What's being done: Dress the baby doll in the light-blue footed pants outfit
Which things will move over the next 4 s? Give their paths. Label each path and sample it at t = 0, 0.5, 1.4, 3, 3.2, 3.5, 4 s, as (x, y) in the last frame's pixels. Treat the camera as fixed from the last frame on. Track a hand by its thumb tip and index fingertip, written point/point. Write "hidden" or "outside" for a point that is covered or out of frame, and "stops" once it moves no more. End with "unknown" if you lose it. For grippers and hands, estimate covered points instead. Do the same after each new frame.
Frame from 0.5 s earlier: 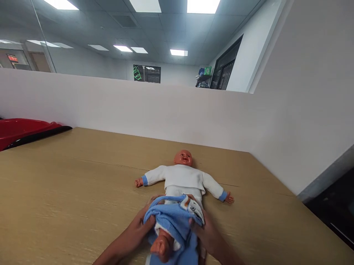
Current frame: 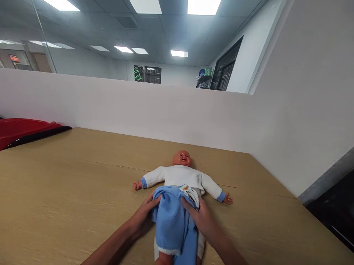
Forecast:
light-blue pants outfit: (176, 219) (180, 214) (181, 213) (191, 217) (191, 218) (194, 218) (194, 217)
left hand: (164, 197)/(169, 190) (163, 188)/(170, 191) (186, 186)/(191, 175) (202, 216)/(207, 198) (202, 215)/(204, 205) (201, 218)/(206, 209) (198, 200)/(204, 200)

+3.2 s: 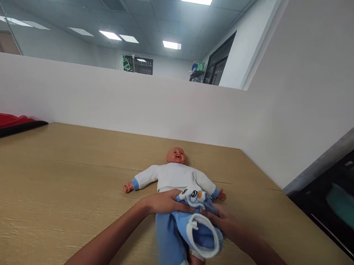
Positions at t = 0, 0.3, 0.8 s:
left hand: (200, 222)/(200, 207) (199, 226)/(202, 211) (195, 204)/(199, 201)

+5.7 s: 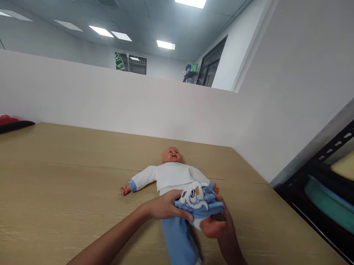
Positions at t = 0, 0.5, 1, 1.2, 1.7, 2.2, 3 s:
baby doll in white top: (174, 180) (176, 178) (174, 176) (174, 175) (174, 168) stops
light-blue pants outfit: (189, 219) (189, 212) (185, 213) (186, 211) (183, 205) (180, 197) (178, 198)
left hand: (197, 224)/(202, 206) (192, 198)/(193, 189) (186, 193)/(185, 187) (189, 194)/(186, 185) (179, 193)/(168, 194) (169, 178)/(168, 179) (162, 187)/(162, 188)

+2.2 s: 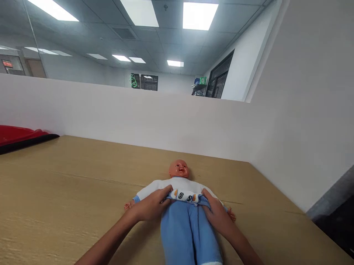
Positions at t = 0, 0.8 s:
left hand: (174, 199)/(174, 200) (167, 210)/(167, 210)
right hand: (203, 205)/(199, 200) (202, 207)/(199, 207)

